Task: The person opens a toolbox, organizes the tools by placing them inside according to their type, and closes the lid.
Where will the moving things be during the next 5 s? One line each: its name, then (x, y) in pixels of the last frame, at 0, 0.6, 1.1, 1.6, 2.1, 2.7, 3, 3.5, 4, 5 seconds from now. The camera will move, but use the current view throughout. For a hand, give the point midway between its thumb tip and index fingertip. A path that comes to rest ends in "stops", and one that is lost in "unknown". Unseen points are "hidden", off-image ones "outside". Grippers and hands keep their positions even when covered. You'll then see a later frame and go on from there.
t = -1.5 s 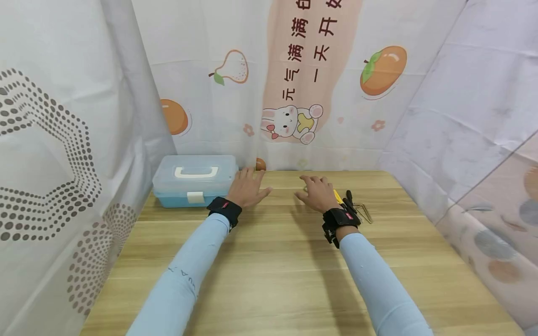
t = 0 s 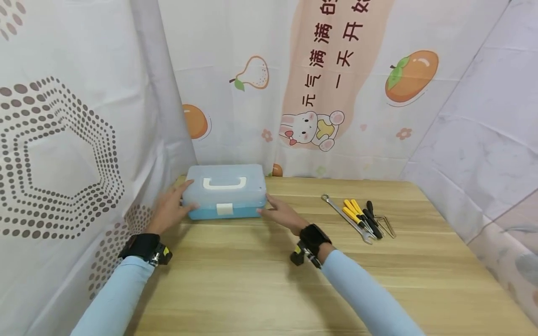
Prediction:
blue toolbox with clear lid: (225, 192) (277, 223) (284, 226) (282, 225) (281, 225) (281, 226) (280, 225) (280, 225) (279, 225) (274, 235)
left hand: (199, 194) (247, 228) (255, 233) (254, 233) (254, 233) (255, 233) (254, 233) (249, 232) (244, 230) (239, 226)
right hand: (267, 202) (330, 243) (317, 265) (293, 258) (289, 254) (290, 257) (289, 264) (288, 270) (333, 248) (335, 227)

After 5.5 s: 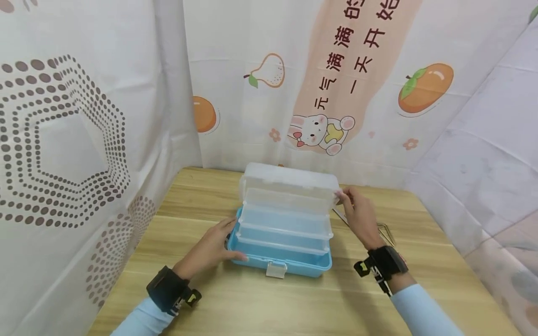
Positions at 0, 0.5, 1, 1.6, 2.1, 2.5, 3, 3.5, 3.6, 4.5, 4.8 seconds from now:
silver combination wrench: (341, 217) (341, 217) (341, 217) (341, 217) (341, 217) (348, 221) (349, 223) (347, 223) (347, 223) (351, 227) (356, 226)
right hand: (344, 196) (331, 186) (324, 196) (322, 202) (364, 237) (370, 245) (373, 246) (370, 247) (370, 248) (375, 250) (378, 250)

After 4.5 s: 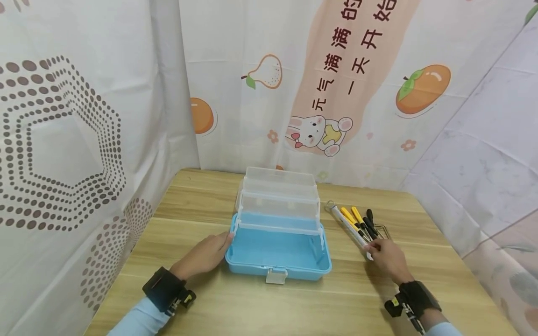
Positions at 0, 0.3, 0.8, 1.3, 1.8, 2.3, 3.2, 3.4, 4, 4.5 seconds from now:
silver combination wrench: (350, 229) (354, 227) (361, 225) (360, 224) (360, 221) (358, 220) (353, 220) (349, 220) (341, 223) (332, 229)
left hand: (239, 236) (239, 237) (239, 238) (238, 240) (239, 241) (238, 243) (239, 243) (239, 242) (234, 254) (235, 257)

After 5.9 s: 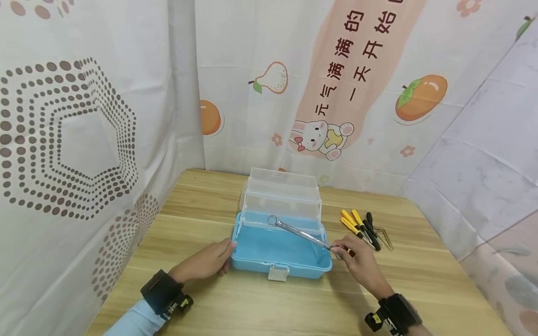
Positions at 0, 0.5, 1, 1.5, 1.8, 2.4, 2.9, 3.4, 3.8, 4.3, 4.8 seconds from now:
silver combination wrench: (304, 235) (292, 243) (283, 253) (280, 261) stops
right hand: (338, 251) (328, 254) (317, 258) (314, 265) (313, 267) (332, 245) (377, 248) stops

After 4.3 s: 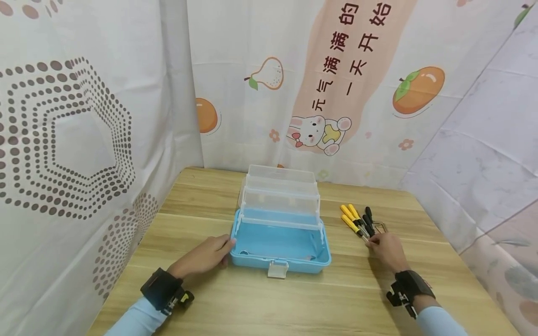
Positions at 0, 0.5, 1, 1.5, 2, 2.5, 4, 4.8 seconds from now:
yellow-handled screwdriver: (353, 226) (353, 222) (355, 219) (355, 217) (356, 217) (354, 214) (345, 211) (339, 212)
right hand: (375, 246) (378, 245) (379, 242) (378, 240) (377, 240) (376, 238) (366, 234) (361, 233)

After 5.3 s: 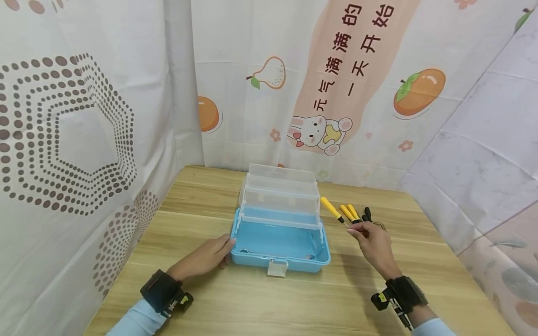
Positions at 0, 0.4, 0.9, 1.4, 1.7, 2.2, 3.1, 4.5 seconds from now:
yellow-handled screwdriver: (335, 212) (331, 211) (329, 212) (326, 212) (323, 212) (318, 211) (309, 209) (289, 219)
right hand: (356, 232) (354, 231) (352, 231) (348, 232) (346, 231) (342, 230) (333, 225) (325, 222)

